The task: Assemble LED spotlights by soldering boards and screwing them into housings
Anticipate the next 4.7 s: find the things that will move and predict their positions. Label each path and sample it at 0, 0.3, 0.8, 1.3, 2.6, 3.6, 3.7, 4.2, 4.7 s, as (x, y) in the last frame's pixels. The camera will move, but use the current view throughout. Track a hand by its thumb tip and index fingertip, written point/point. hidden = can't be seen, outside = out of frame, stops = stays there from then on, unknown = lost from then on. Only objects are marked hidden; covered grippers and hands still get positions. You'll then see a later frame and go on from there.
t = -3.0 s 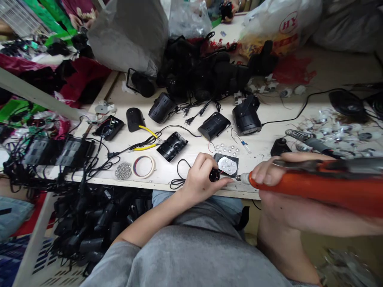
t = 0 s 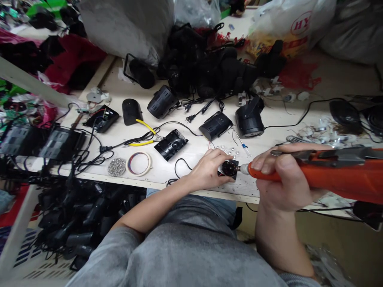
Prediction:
orange electric screwdriver: (323, 173) (316, 170) (311, 169) (316, 167) (243, 140) stops
round LED module with motor: (229, 168) (228, 169) (230, 168) (230, 167) (204, 167) (176, 146) (175, 147) (172, 151) (172, 151)
black spotlight housing half: (171, 145) (171, 145) (171, 145) (171, 145) (171, 145) (162, 156) stops
left hand: (234, 182)/(234, 159) (230, 179)/(231, 163) (233, 180)/(231, 164) (234, 181)/(231, 164) (213, 181)/(204, 154) (173, 163)/(160, 145) (172, 164)/(160, 146) (173, 165)/(160, 147) (175, 165)/(161, 147)
right hand: (278, 151)/(284, 152) (262, 154)/(268, 152) (262, 151)/(269, 151) (267, 148)/(273, 152) (212, 177)/(207, 177) (176, 149)/(188, 147) (174, 150)/(186, 147) (172, 152)/(181, 150) (174, 152)/(181, 150)

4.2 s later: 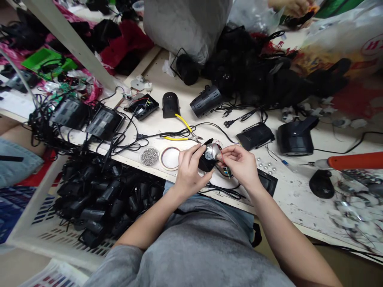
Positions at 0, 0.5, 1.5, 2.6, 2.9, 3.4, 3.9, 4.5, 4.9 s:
black spotlight housing half: (206, 159) (207, 158) (209, 158) (207, 159) (210, 160) (211, 161) (212, 163) (213, 162) (211, 156)
left hand: (212, 167)/(205, 146) (214, 167)/(207, 146) (221, 169)/(207, 145) (220, 173)/(203, 159) (224, 175)/(205, 160) (228, 174)/(207, 159) (231, 176)/(210, 161) (231, 175)/(208, 156) (218, 172)/(207, 149)
right hand: (215, 154)/(221, 153) (216, 154)/(221, 153) (217, 154)/(222, 156) (223, 150)/(216, 152) (223, 156)/(217, 151) (223, 155)/(218, 153) (224, 156)/(219, 156) (226, 158)/(219, 155) (218, 158)/(214, 157)

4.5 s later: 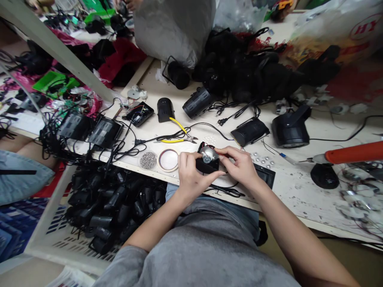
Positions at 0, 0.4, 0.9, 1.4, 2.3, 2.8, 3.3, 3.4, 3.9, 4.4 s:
round LED module with motor: (208, 155) (205, 156) (202, 159) (196, 156) (198, 158) stops
black spotlight housing half: (206, 160) (206, 155) (204, 154) (196, 153) (198, 156) stops
clear round lens: hidden (209, 136) (209, 136) (215, 139) (205, 140) (201, 144) stops
left hand: (225, 171)/(202, 155) (214, 170)/(200, 148) (209, 169)/(200, 149) (201, 168)/(193, 148) (205, 171)/(193, 151) stops
right hand: (221, 155)/(213, 153) (213, 155)/(209, 155) (210, 155)/(207, 157) (216, 139)/(213, 137) (209, 137)/(206, 135) (204, 141)/(202, 143) (205, 140)/(203, 143) (205, 140)/(203, 143) (203, 140)/(200, 145) (215, 159)/(212, 153)

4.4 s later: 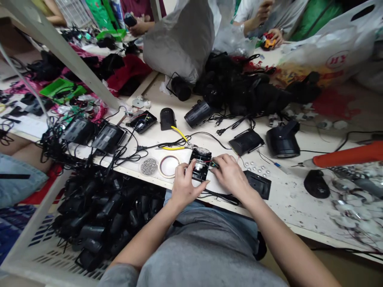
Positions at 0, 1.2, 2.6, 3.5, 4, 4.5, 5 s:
clear round lens: (202, 151) (204, 149) (192, 147) (192, 150) stops
black power cord with circuit board: (221, 195) (214, 194) (228, 188) (224, 190) (229, 197) (221, 196) (222, 198)
left hand: (207, 179)/(195, 158) (198, 177)/(195, 162) (196, 175)/(200, 168) (198, 179)/(201, 173) (200, 180)/(206, 171) stops
right hand: (215, 167)/(212, 161) (205, 172)/(200, 173) (213, 165)/(217, 169) (214, 171)/(215, 173) (209, 168)/(207, 169) (215, 172)/(210, 172) (215, 174)/(212, 177)

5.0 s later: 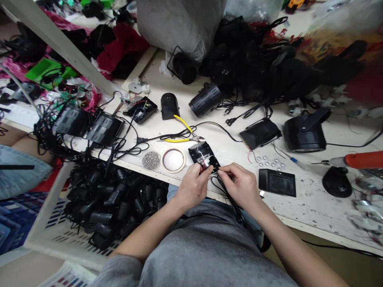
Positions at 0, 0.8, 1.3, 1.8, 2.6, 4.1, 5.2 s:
round LED module with motor: (203, 159) (205, 156) (209, 157) stops
black spotlight housing half: (203, 156) (206, 154) (209, 155) (209, 154) stops
clear round lens: (199, 145) (201, 143) (210, 142) stops
black power cord with circuit board: (230, 196) (220, 183) (231, 197) (221, 184) (219, 181) (220, 174) (222, 173)
left hand: (207, 176)/(215, 167) (209, 173)/(215, 165) (203, 171)/(214, 166) (204, 172)/(213, 165) (217, 172)/(213, 166) (215, 171)/(216, 166) (214, 170)/(215, 166)
right hand: (222, 170)/(219, 173) (223, 174)/(216, 172) (223, 172)/(220, 172) (223, 176)/(216, 173) (221, 182)/(213, 179) (223, 176)/(215, 171) (227, 176)/(219, 165)

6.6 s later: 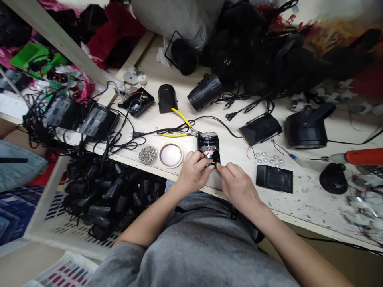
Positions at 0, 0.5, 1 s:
black power cord with circuit board: (232, 210) (232, 211) (236, 201)
right hand: (223, 172)/(213, 166) (219, 174)/(213, 171) (218, 163)/(220, 166)

